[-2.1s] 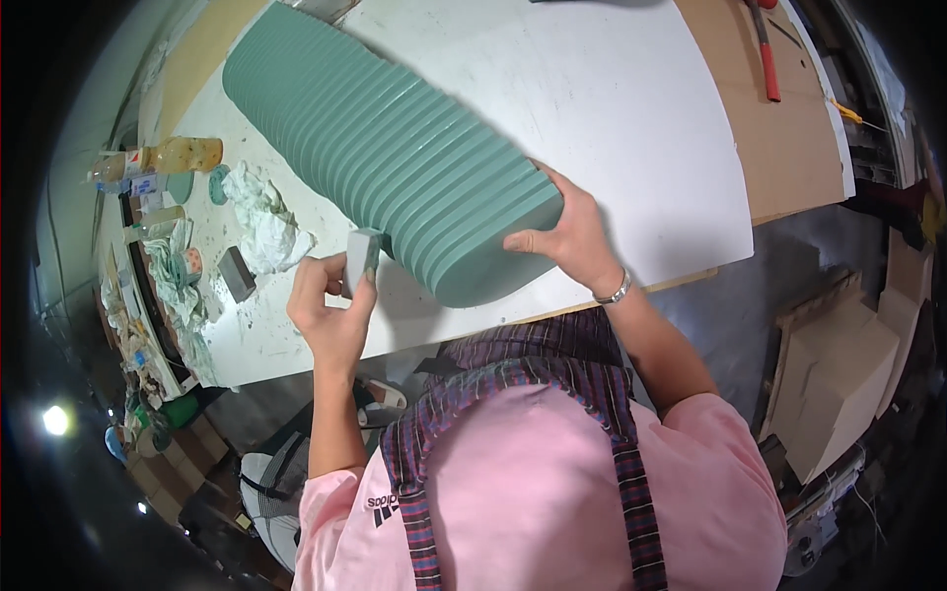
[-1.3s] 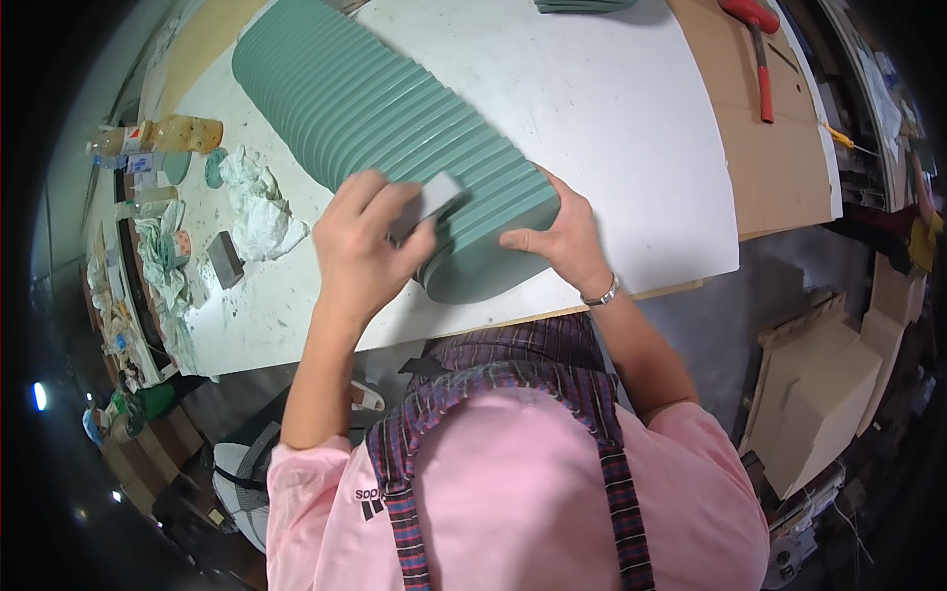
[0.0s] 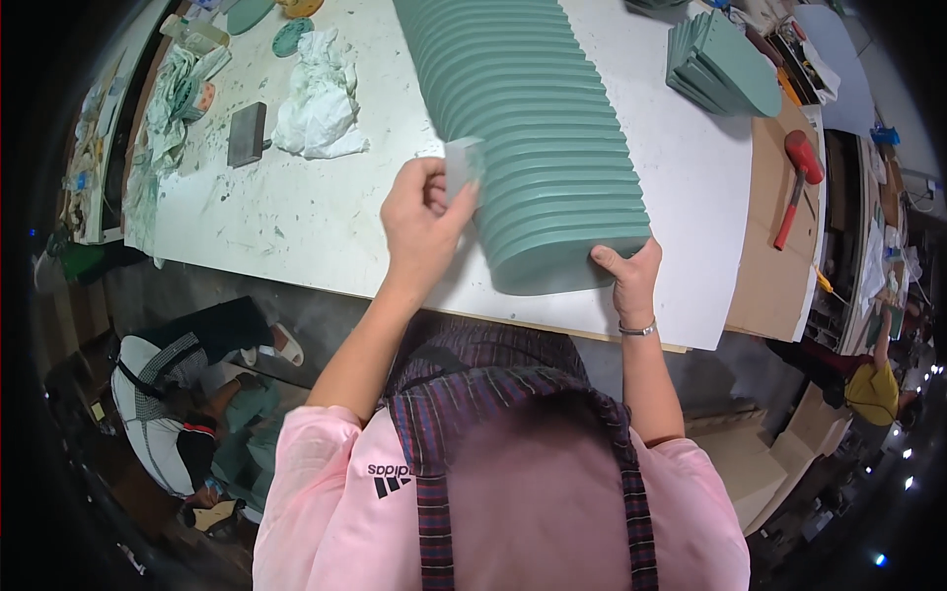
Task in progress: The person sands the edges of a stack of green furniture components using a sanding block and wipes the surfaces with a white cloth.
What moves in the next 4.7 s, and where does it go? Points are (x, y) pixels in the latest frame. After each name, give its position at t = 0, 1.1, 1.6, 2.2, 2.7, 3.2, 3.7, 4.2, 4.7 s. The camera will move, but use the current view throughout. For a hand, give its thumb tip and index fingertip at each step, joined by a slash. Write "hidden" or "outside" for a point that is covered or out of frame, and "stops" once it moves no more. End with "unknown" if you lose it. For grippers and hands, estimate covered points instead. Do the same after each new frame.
light grey sanding block: (463, 165) (465, 128) (439, 98) (412, 124) (410, 53) (402, 15) (389, 9) outside (371, 25)
left hand: (461, 204)/(444, 195) (470, 159)/(450, 151) (442, 122)/(430, 116) (428, 114)/(413, 117) (407, 75)/(395, 56) (397, 36)/(385, 28) (401, 11)/outside (390, 7)/outside (374, 28)/(372, 10)
right hand: (592, 246)/(608, 215) (638, 245)/(645, 210) (608, 257)/(620, 217) (605, 258)/(614, 225) (602, 263)/(610, 232) (605, 266)/(613, 229) (606, 268)/(617, 227) stops

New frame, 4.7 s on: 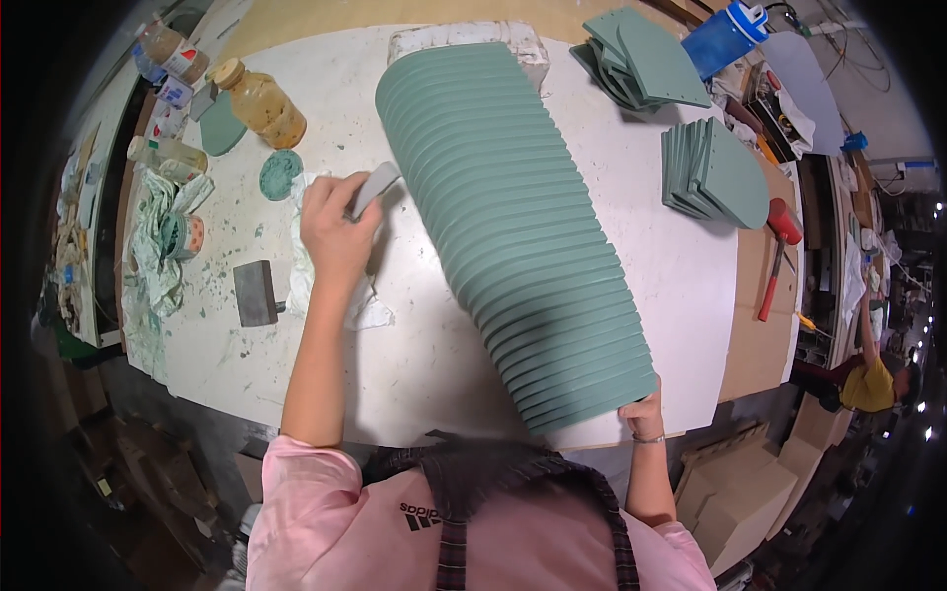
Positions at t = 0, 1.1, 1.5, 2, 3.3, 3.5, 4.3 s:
light grey sanding block: (374, 186) (501, 119) (524, 119) (390, 141) (425, 105) (427, 88) (505, 64)
left hand: (378, 190)/(372, 166) (469, 128)/(483, 105) (502, 123)/(518, 103) (374, 158)/(380, 128) (409, 123)/(409, 98) (431, 99)/(421, 80) (494, 74)/(478, 62)

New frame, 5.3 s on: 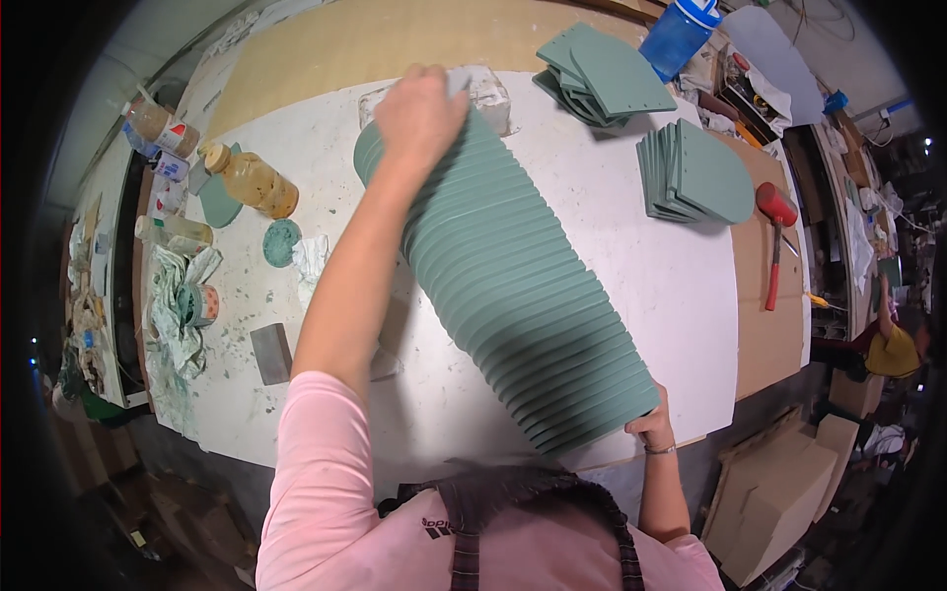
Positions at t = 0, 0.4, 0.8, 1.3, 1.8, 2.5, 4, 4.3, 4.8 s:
light grey sanding block: (457, 81) (358, 128) (343, 148) (367, 169) (364, 184) (374, 191) (364, 213) stops
left hand: (456, 92)/(431, 88) (368, 136)/(350, 142) (353, 164)/(343, 169) (374, 180)/(362, 183) (379, 191)/(367, 177) (378, 211)/(366, 193) (375, 220)/(366, 199) (378, 211)/(373, 191) (367, 224)/(360, 204)

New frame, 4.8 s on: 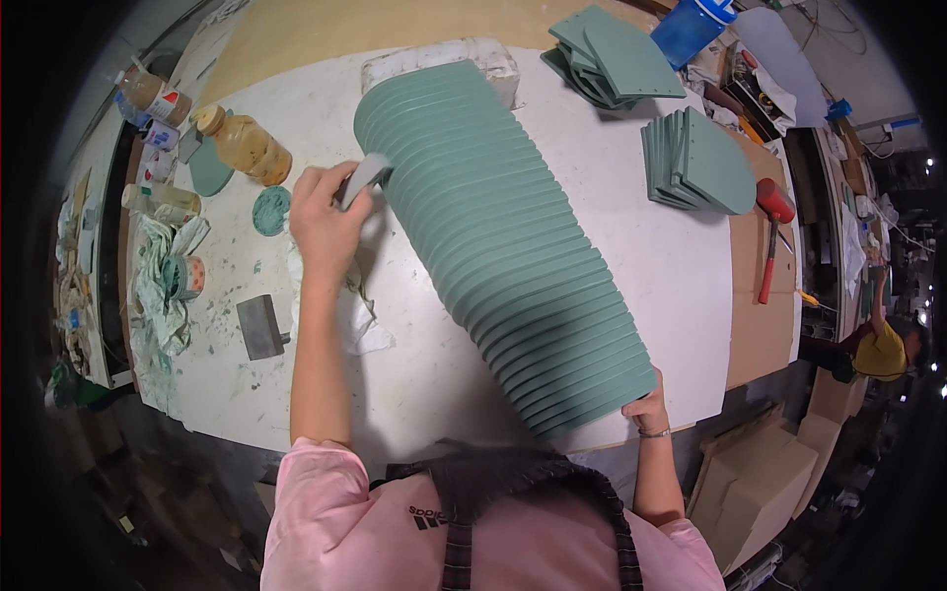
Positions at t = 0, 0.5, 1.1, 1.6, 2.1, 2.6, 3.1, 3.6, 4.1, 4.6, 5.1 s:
light grey sanding block: (364, 177) (384, 205) (378, 243) (396, 216) (416, 204) (312, 238) (280, 203) (266, 212) stops
crumpled white cloth: (357, 313) (357, 313) (357, 313) (357, 313) (357, 313) (357, 313) (357, 313) (445, 307) (526, 434) (557, 414) (553, 412)
left hand: (365, 191)/(358, 170) (381, 227)/(372, 208) (385, 245)/(375, 226) (394, 231)/(385, 212) (413, 224)/(401, 206) (313, 258)/(293, 247) (288, 222)/(266, 201) (510, 303)/(511, 274) (526, 372)/(516, 352) (555, 369)/(555, 351) (561, 372)/(565, 355)
right hand: (621, 411)/(616, 355) (623, 410)/(619, 355) (624, 409)/(623, 355) (625, 408)/(624, 356) (655, 393)/(653, 349) (653, 387)/(651, 340) (652, 392)/(654, 347) (652, 367)/(643, 329) (630, 345)/(622, 315) (618, 354)/(613, 320) (614, 359)/(611, 321)

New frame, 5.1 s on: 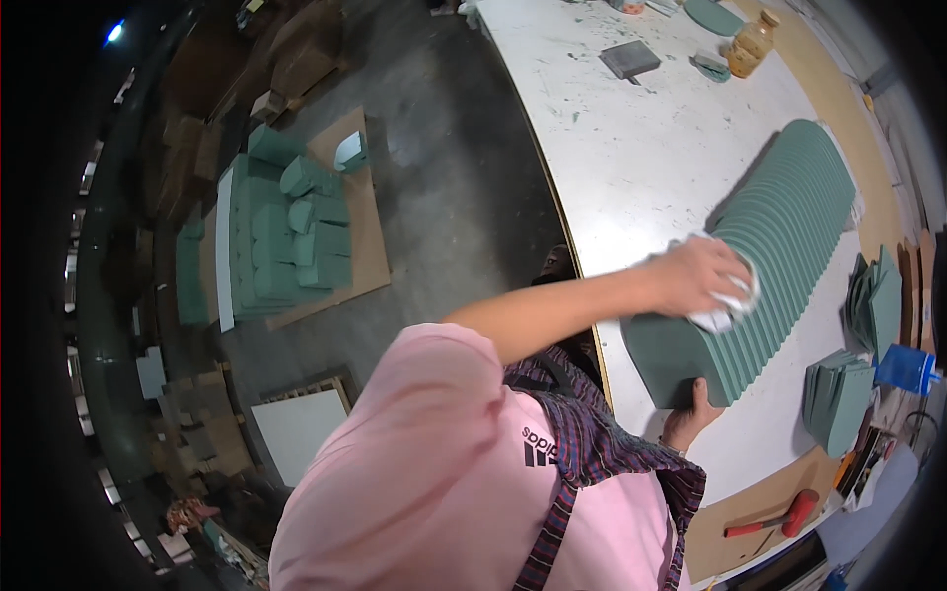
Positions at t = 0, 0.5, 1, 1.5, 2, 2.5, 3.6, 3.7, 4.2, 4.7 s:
crumpled white cloth: (722, 295) (708, 273) (661, 225) (728, 298) (761, 325) (756, 316) (751, 346) (751, 353) (753, 343) (711, 239)
left hand: (720, 310)/(739, 305) (712, 284)/(728, 273) (660, 220)/(668, 209) (722, 300)/(742, 299) (750, 312)/(764, 314) (751, 316)/(765, 317) (724, 354)/(740, 361) (720, 352)/(736, 358) (730, 354)/(742, 359) (708, 235)/(725, 254)
right hand: (700, 379)/(722, 368) (698, 377)/(720, 364) (688, 375)/(714, 364) (682, 367)/(720, 356) (680, 362)/(724, 356) stops

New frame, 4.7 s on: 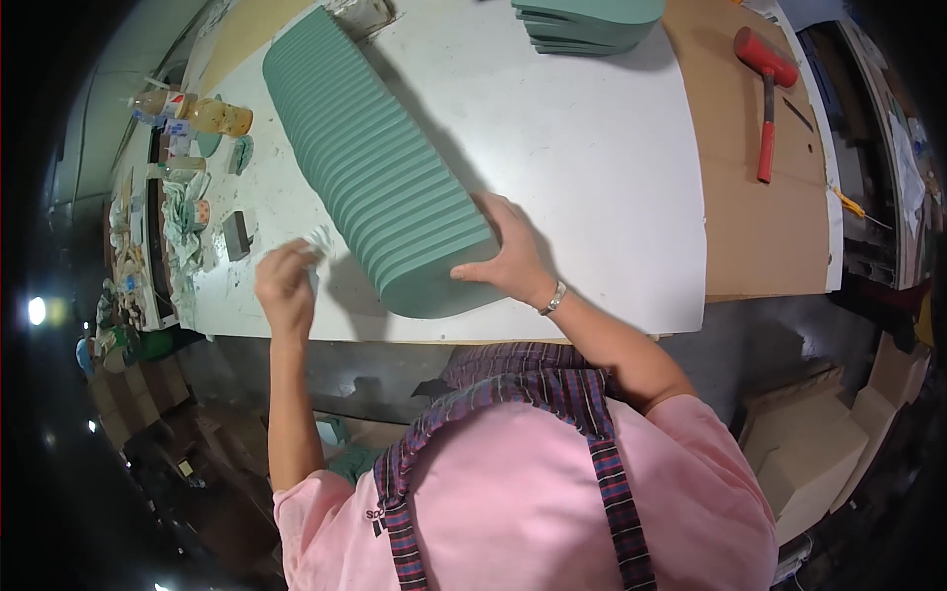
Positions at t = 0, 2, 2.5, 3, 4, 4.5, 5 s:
crumpled white cloth: (315, 254) (396, 142) (367, 229) (351, 286) (419, 248) (343, 186) (300, 243)
left hand: (311, 258)/(327, 238) (358, 190)/(363, 163) (363, 232)/(357, 196) (357, 274)/(355, 248) (386, 268)/(368, 220) (357, 207)/(359, 167) (286, 238)/(295, 206)
right hand: (452, 273)/(476, 191) (457, 280)/(481, 199) (462, 278)/(485, 195) (466, 274)/(486, 197) (479, 261)/(491, 201) (465, 277)/(488, 196) (471, 274)/(489, 198)

